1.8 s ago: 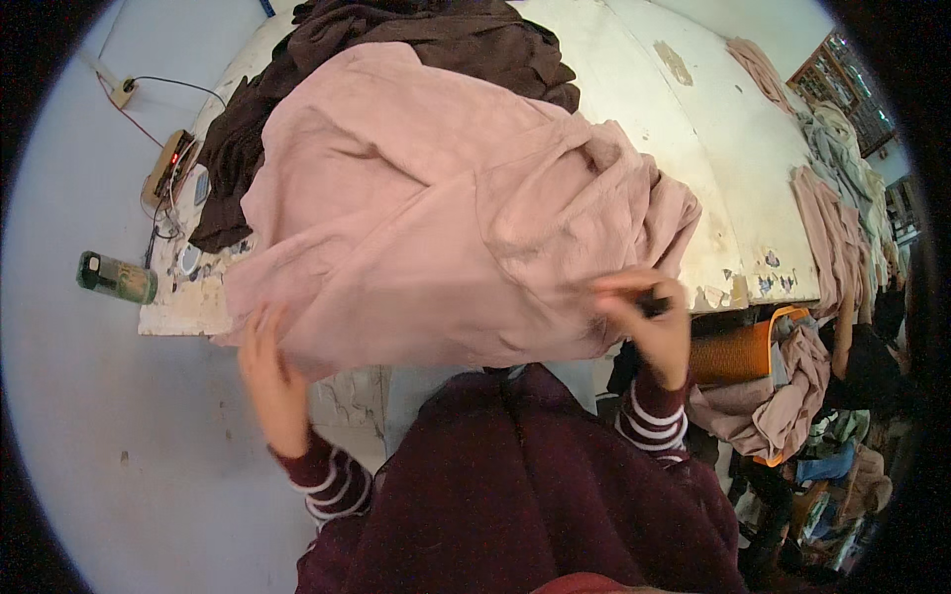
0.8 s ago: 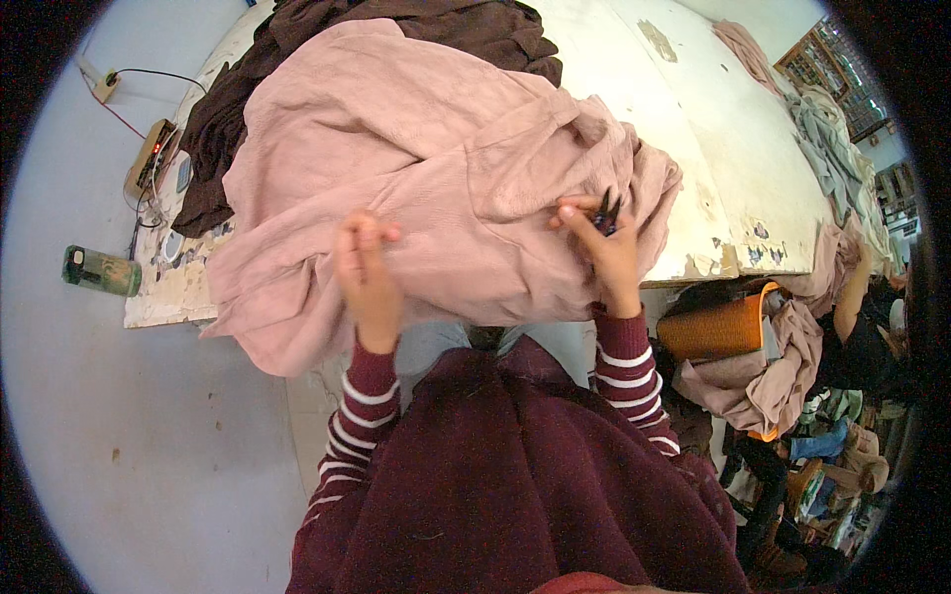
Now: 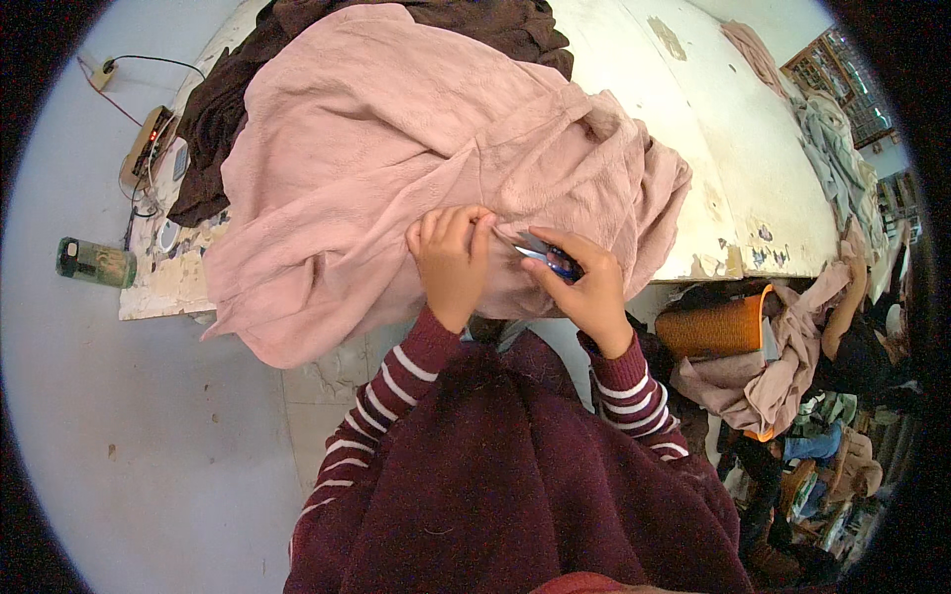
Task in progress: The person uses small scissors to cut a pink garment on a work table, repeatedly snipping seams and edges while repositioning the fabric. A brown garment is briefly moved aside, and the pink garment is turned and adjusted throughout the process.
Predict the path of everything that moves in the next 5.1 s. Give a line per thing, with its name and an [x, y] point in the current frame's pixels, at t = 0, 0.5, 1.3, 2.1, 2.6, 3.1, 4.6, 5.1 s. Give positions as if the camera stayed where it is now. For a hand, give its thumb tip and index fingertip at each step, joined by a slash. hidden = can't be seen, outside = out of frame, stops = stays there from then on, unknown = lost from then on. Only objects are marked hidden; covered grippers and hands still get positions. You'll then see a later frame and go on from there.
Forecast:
pink shirt: [438, 178] [435, 177] [453, 183] [457, 197] [454, 194] [460, 196] [463, 68] [471, 139]
small blue-handled thread snips: [550, 258] [521, 242] [557, 355] [623, 273] [623, 256] [552, 358] [729, 167] [644, 232]
left hand: [490, 243]/[484, 219] [479, 249]/[473, 226] [517, 264]/[512, 244] [515, 286]/[514, 264] [489, 273]/[498, 262] [487, 268]/[499, 261] unknown
right hand: [527, 263]/[535, 232] [511, 249]/[521, 232] [528, 355]/[531, 344] [584, 263]/[585, 277] [582, 258]/[573, 263] [555, 365]/[539, 341] [724, 164]/[723, 179] [619, 224]/[626, 207]

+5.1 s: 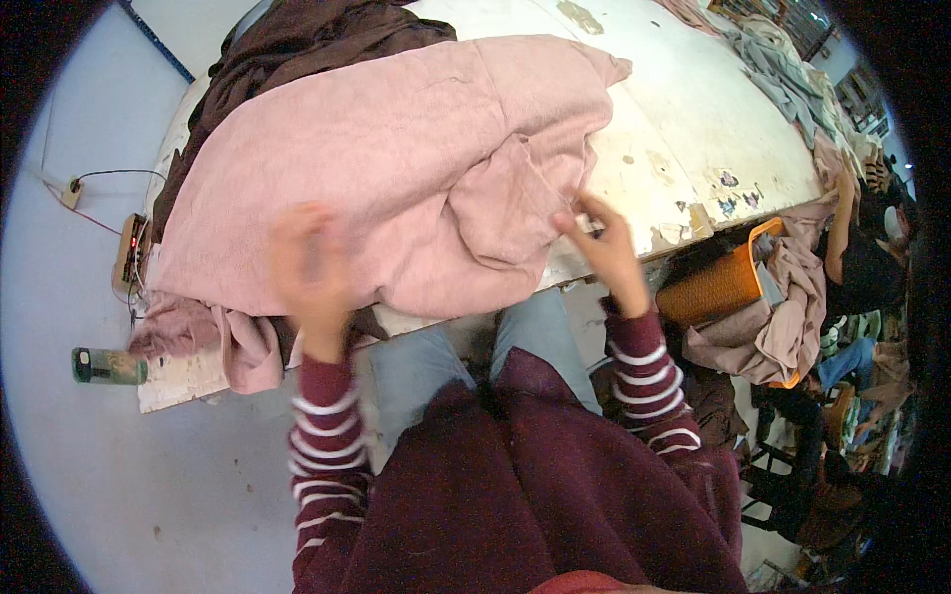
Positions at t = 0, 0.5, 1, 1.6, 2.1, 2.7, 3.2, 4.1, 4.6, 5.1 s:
pink shirt: [398, 186] [386, 203] [377, 211] [369, 211] [371, 209] [375, 215] [368, 217] [357, 220] stops
small blue-handled thread snips: [588, 223] [561, 301] [540, 280] [528, 283] [534, 302] [560, 282] [542, 280] [544, 315] [585, 262] [544, 290]
left hand: [330, 227]/[318, 206] [462, 273]/[454, 243] [453, 289]/[465, 271] [458, 292]/[467, 275] [462, 290]/[471, 275] [436, 275]/[449, 283] [444, 276]/[459, 282] [463, 280]/[461, 276] [466, 284]/[449, 267] [451, 279]/[454, 261]
right hand: [561, 223]/[565, 203] [508, 312]/[517, 295] [511, 303]/[518, 248] [503, 291]/[507, 269] [492, 314]/[518, 250] [528, 295]/[524, 252] [515, 290]/[517, 272] [511, 327]/[498, 280] [547, 279]/[551, 243] [521, 309]/[521, 278]

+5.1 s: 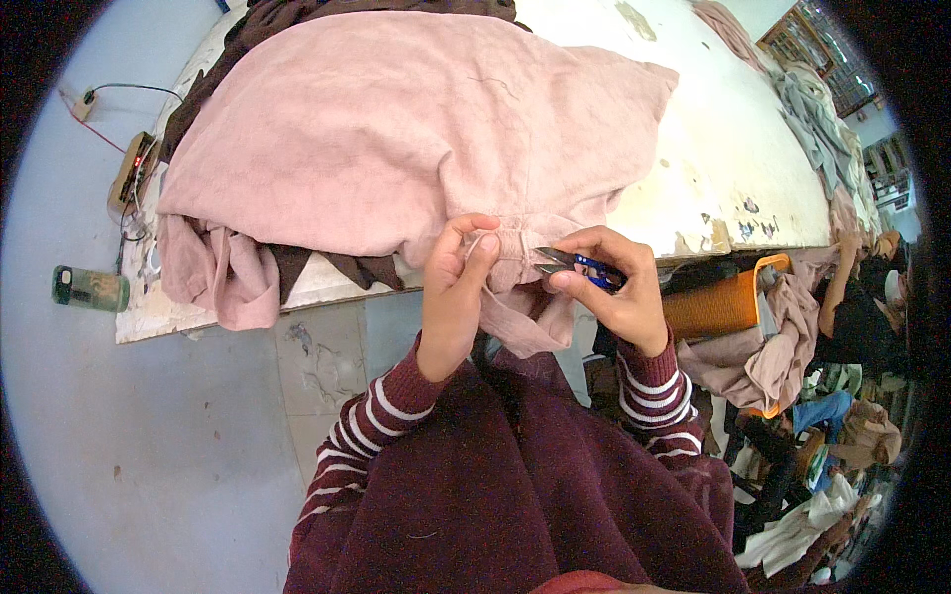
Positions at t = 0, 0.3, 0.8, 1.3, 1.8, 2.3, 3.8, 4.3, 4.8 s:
pink shirt: [413, 151] [405, 152] [391, 122] [381, 121] [406, 97] [422, 119] [362, 154] [362, 162] [364, 165]
small blue-handled thread snips: [580, 266] [597, 252] [781, 163] [625, 124] [780, 63] [588, 170] [457, 215] [485, 192] [420, 251]
left hand: [489, 236]/[493, 219] [494, 237]/[495, 217] [315, 265]/[267, 257] [232, 314]/[207, 298] unknown
right hand: [554, 280]/[558, 250] [561, 272]/[565, 241] [744, 147]/[764, 118] [610, 125]/[606, 90] [755, 47]/[768, 31] [557, 167]/[546, 128] [437, 223]/[433, 200] [455, 202]/[459, 183] [393, 256]/[402, 242]

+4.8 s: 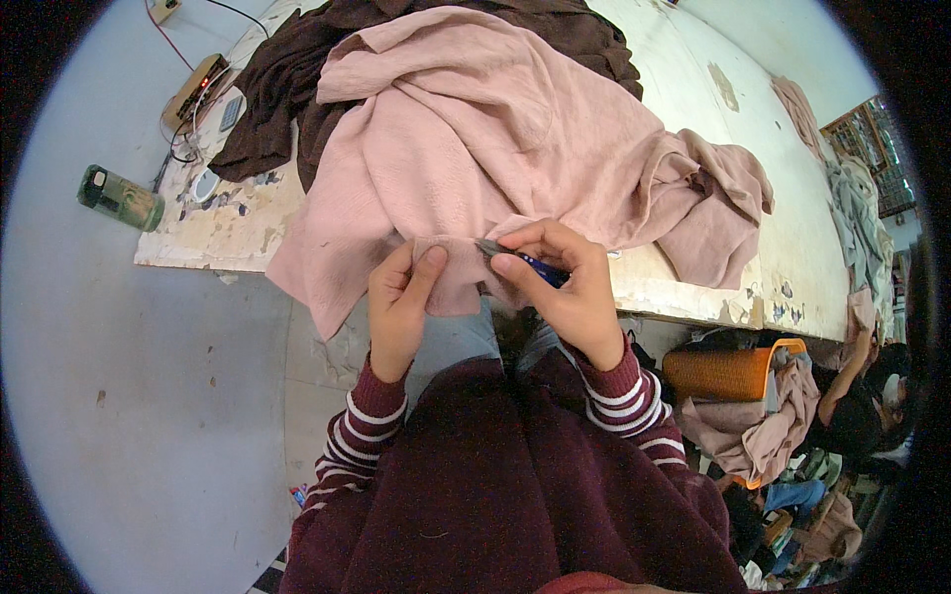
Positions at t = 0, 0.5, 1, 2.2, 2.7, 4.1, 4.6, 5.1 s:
pink shirt: [487, 160] [511, 161] [521, 155] [529, 133] [527, 134] [521, 174] [516, 176] [503, 175]
small blue-handled thread snips: [523, 263] [672, 239] [569, 179] [606, 153] [608, 154] [639, 220] [642, 242] [595, 248]
left hand: [435, 247]/[452, 255] [352, 212]/[369, 223] [357, 185]/[358, 191] [536, 119]/[550, 130] [537, 118]/[550, 131] [379, 206]/[368, 192] [539, 207]/[540, 223] [530, 210]/[545, 227]
right hand: [497, 260]/[505, 248] [638, 233]/[648, 203] [552, 180]/[549, 156] [583, 162]/[586, 132] [585, 153]/[592, 142] [610, 224]/[608, 217] [612, 242]/[621, 204] [577, 255]/[586, 234]

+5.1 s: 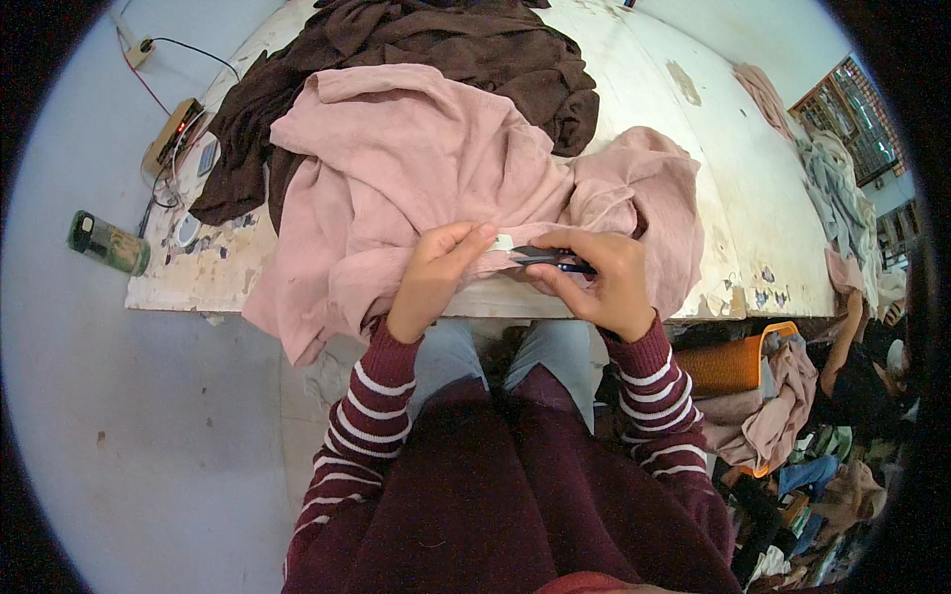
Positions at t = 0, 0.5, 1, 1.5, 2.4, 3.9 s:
small blue-handled thread snips: [553, 260] [562, 251] [565, 287] [573, 274] [549, 274] [664, 264]
left hand: [488, 231]/[506, 245] [483, 233]/[492, 246] [443, 251]/[459, 255] [449, 257]/[460, 265] [455, 271]/[467, 261] [427, 312]/[419, 288]
right hand: [535, 270]/[543, 248] [541, 253]/[550, 227] [526, 277]/[529, 243] [518, 275]/[522, 260] [519, 279]/[530, 258] [638, 246]/[647, 227]

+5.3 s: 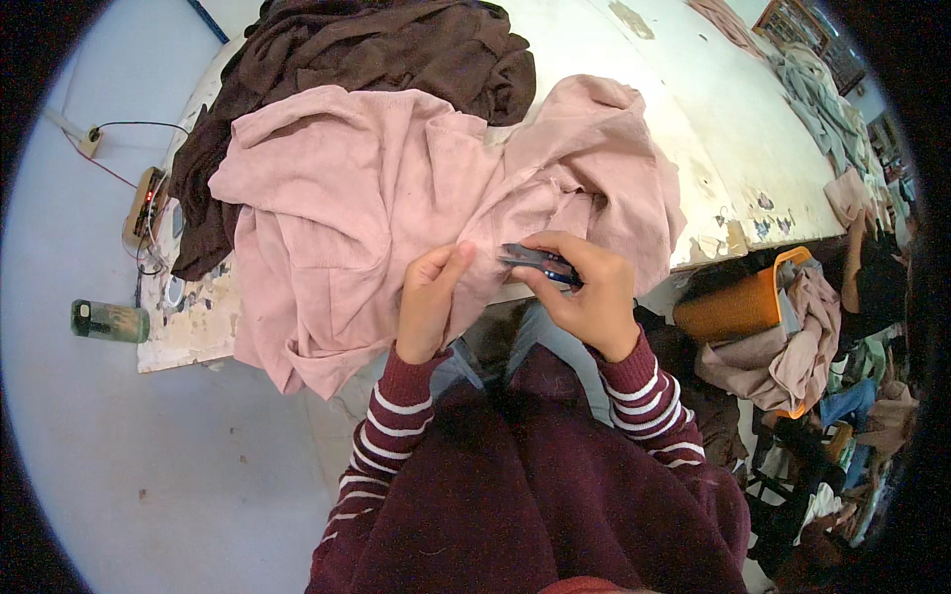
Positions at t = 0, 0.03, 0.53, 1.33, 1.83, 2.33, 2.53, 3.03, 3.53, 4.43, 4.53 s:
small blue-handled thread snips: [541, 263] [541, 263] [549, 225] [571, 294] [507, 271] [591, 253] [653, 255] [620, 177] [603, 245] [666, 258] [682, 228]
left hand: [462, 245]/[489, 247] [463, 243]/[489, 246] [506, 299]/[503, 267] [440, 313]/[429, 288] [443, 302]/[414, 283] [452, 303]/[425, 276] [516, 319]/[511, 283] [486, 262]/[506, 218] [485, 255]/[495, 220] [464, 242]/[469, 245] [480, 238]/[473, 215]
right hand: [517, 268]/[526, 255] [518, 267]/[526, 254] [561, 243]/[528, 211] [550, 303]/[559, 271] [498, 279]/[511, 262] [569, 259]/[579, 229] [631, 248]/[625, 200] [605, 176]/[602, 188] [610, 234]/[604, 201] [626, 255]/[626, 236] [635, 233]/[630, 224]

